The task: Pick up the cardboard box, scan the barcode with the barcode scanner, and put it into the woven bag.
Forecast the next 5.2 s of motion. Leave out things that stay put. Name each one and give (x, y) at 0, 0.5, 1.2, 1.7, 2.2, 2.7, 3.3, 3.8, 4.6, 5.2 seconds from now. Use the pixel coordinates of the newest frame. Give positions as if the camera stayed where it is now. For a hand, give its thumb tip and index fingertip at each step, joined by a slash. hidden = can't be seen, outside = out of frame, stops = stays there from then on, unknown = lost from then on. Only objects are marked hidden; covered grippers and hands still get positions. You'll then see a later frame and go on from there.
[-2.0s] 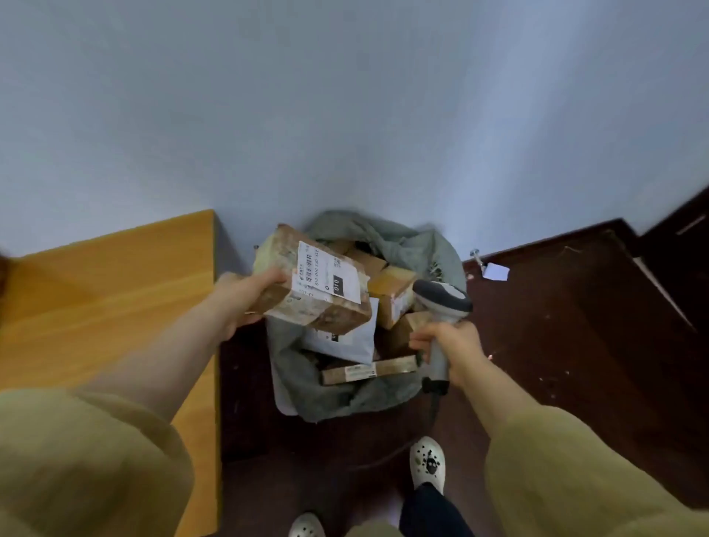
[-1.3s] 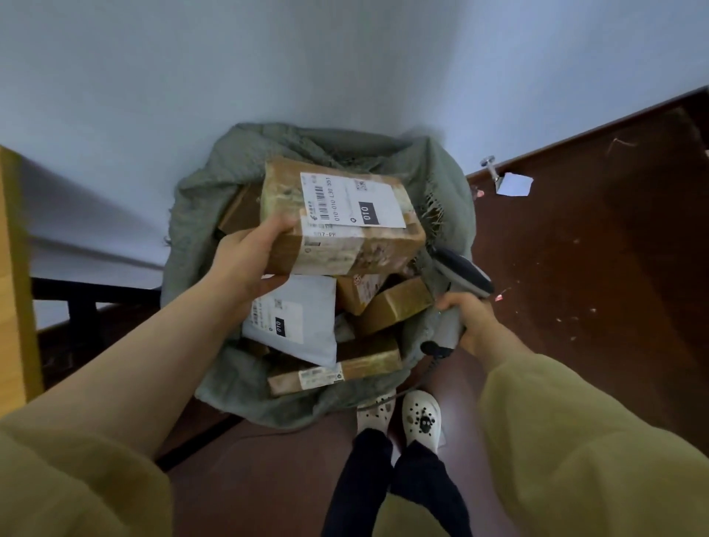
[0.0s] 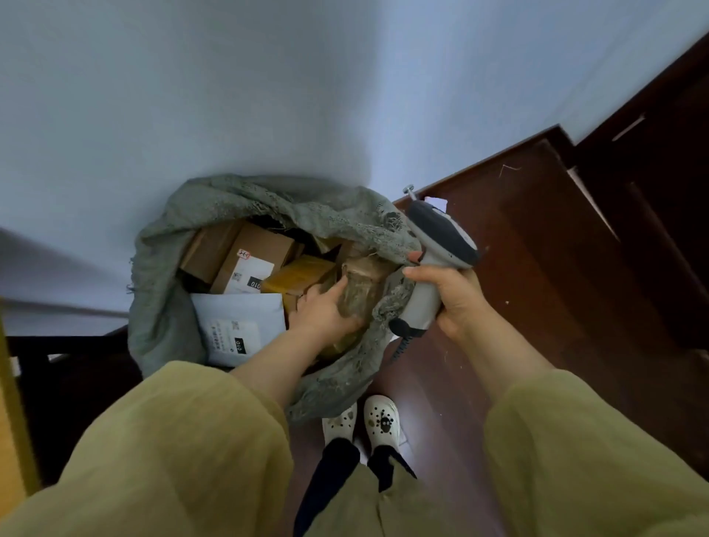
grey and black barcode scanner: (434, 260) (409, 285) (389, 357) outside hidden hidden hidden hidden hidden hidden
left hand: (363, 316)/(342, 266) (329, 323)/(314, 290) (291, 407)/(261, 361) outside outside unknown
right hand: (402, 274)/(411, 256) (383, 299)/(395, 287) (356, 376)/(356, 363) outside unknown

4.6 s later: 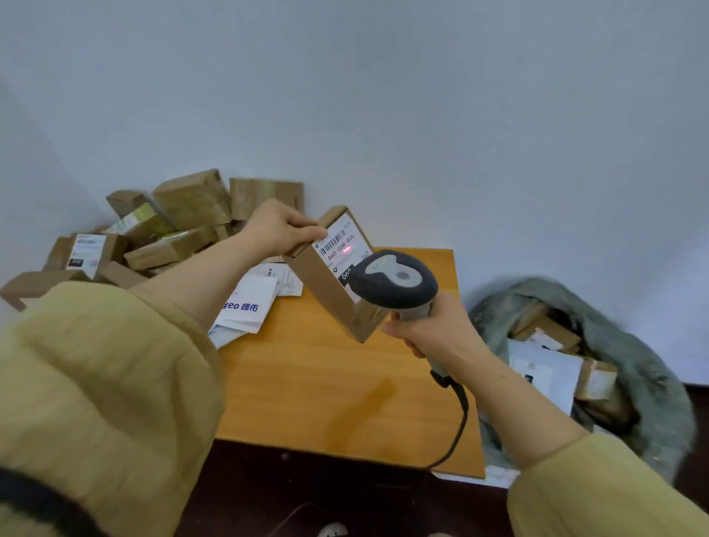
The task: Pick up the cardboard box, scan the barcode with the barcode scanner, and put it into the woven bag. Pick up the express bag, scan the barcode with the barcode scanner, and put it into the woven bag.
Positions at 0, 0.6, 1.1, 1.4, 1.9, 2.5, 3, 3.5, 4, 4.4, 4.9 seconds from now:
grey and black barcode scanner: (403, 299) (483, 289) (476, 285) (480, 281) (615, 340) (660, 364) (523, 315) (353, 267) (323, 276) (370, 269) (493, 284)
small cardboard box with red-stamped label: (339, 272) (414, 273) (414, 269) (419, 269) (511, 312) (563, 338) (563, 347) stops
white Deeyeo express bag: (244, 301) (244, 301) (244, 301) (244, 301) (244, 301) (244, 301) (244, 301) (244, 301) (233, 296) (308, 246) (389, 273)
left hand: (326, 233)/(319, 226) (412, 227)/(406, 226) (410, 222)/(404, 222) (416, 224)/(409, 225) (518, 288)/(494, 292) (581, 321)/(552, 323) (456, 281)/(437, 270) (269, 306)/(251, 304) (258, 305)/(249, 305) (267, 244)/(274, 254) (360, 259)/(365, 250)
right hand: (385, 327)/(396, 325) (467, 311)/(484, 318) (460, 303)/(470, 308) (463, 301)/(472, 305) (578, 340)/(586, 340) (631, 363)/(634, 363) (496, 318)/(505, 322) (333, 273)/(335, 274) (303, 284)/(306, 283) (347, 276)/(352, 279) (473, 304)/(478, 302)

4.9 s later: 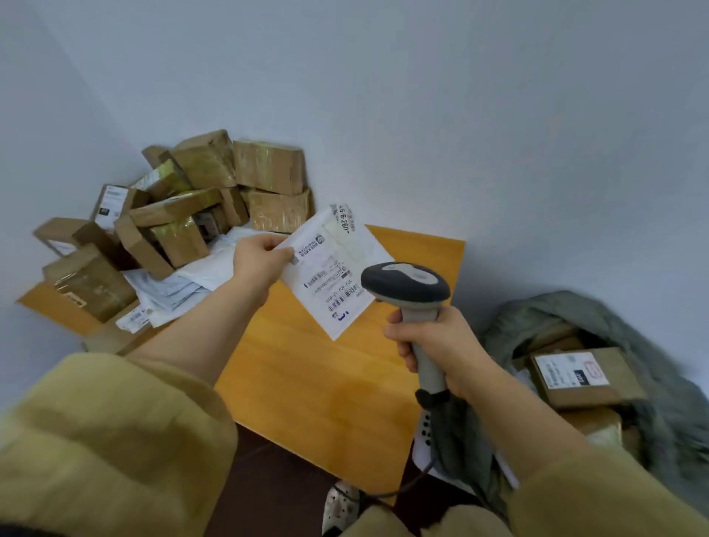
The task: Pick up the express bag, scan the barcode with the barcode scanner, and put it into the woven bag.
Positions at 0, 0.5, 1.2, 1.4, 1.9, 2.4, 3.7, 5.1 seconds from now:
grey and black barcode scanner: (415, 310) (481, 323) (428, 347) (417, 345) (396, 321) (415, 316) (460, 319) (475, 391)
white Deeyeo express bag: (333, 269) (378, 253) (367, 366) (369, 370) (346, 252) (346, 233) (380, 234) (595, 393)
left hand: (290, 252)/(296, 243) (330, 262)/(327, 254) (350, 349)/(337, 321) (350, 346)/(341, 337) (317, 252)/(315, 248) (315, 235)/(313, 229) (358, 231)/(355, 226) (437, 320)/(423, 311)
right hand: (382, 330)/(390, 328) (445, 337)/(450, 333) (399, 355)/(403, 354) (389, 353)/(392, 353) (365, 335)/(371, 332) (379, 329)/(388, 331) (423, 328)/(432, 333) (440, 390)/(443, 390)

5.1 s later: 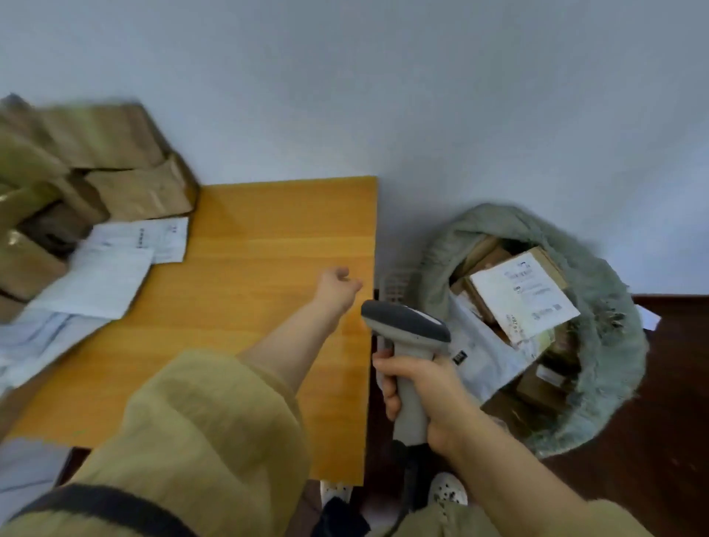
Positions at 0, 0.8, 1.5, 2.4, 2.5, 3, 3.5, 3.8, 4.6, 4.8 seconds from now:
grey and black barcode scanner: (409, 354) (149, 310) (250, 328) (240, 347) (240, 348) (243, 351) (252, 353) (291, 339) (591, 412) (541, 382)
white express bag with yellow logo: (97, 281) (91, 276) (182, 273) (185, 289) (185, 284) (189, 275) (198, 275) (241, 284) (514, 290) (533, 290)
left hand: (360, 278)/(344, 270) (103, 312)/(98, 299) (106, 310)/(117, 307) (109, 284)/(114, 269) (106, 281)/(113, 267) (110, 269)/(116, 256) (122, 267)/(129, 256) (183, 273)/(185, 266) (489, 285)/(480, 281) (458, 284)/(448, 280)
right hand: (371, 366)/(375, 364) (123, 324)/(125, 324) (218, 343)/(219, 343) (208, 383)/(219, 380) (206, 383)/(217, 384) (211, 380)/(221, 384) (221, 382)/(231, 389) (253, 365)/(262, 357) (543, 399)/(543, 398) (497, 375)/(502, 374)

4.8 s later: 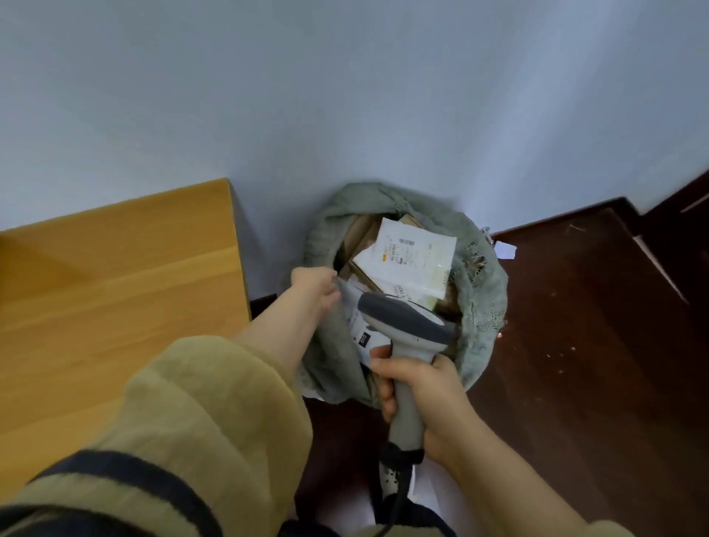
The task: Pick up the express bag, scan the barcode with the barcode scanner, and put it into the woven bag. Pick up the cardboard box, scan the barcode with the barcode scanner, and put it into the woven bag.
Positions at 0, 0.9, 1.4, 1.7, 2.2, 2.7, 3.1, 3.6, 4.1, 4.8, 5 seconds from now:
grey and black barcode scanner: (408, 357) outside outside outside outside outside (25, 407) (71, 382) (115, 356) (451, 329) (455, 334)
flat yellow-taped cardboard box: outside outside outside outside outside outside outside (5, 331) (37, 315) (379, 257) (383, 240)
right hand: (368, 363)/(372, 361) outside outside outside outside outside (16, 464)/(12, 478) (65, 438)/(74, 447) (97, 409)/(107, 409) (418, 341)/(420, 344) (422, 344)/(425, 340)

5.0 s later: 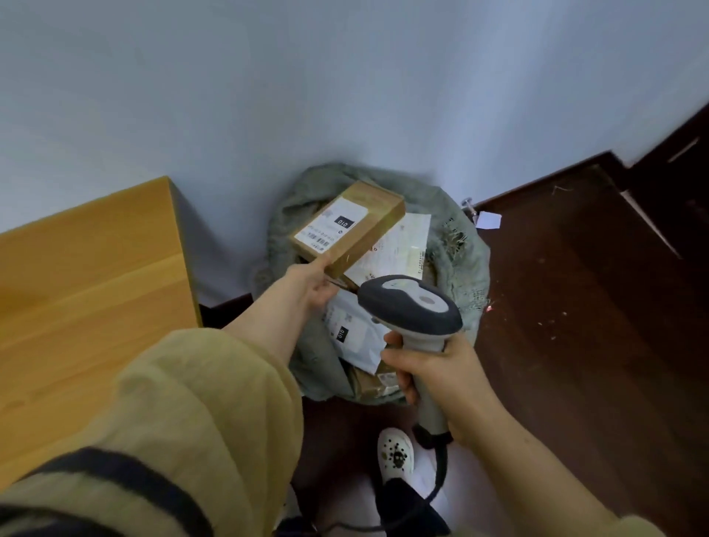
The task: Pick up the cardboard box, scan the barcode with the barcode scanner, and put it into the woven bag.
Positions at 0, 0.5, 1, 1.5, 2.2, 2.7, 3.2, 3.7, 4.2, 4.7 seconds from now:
grey and black barcode scanner: (419, 337) (205, 393) outside outside outside outside outside outside (63, 403) (382, 316)
flat cardboard box with red sticker: outside outside outside outside outside outside outside outside (82, 331) (345, 237)
left hand: (333, 254)/(326, 268) (167, 307)/(151, 282) outside outside outside outside outside outside outside (305, 248)/(291, 256)
right hand: (382, 351)/(386, 346) (162, 426)/(167, 428) outside outside outside outside outside outside (49, 464)/(44, 473) (350, 343)/(356, 344)

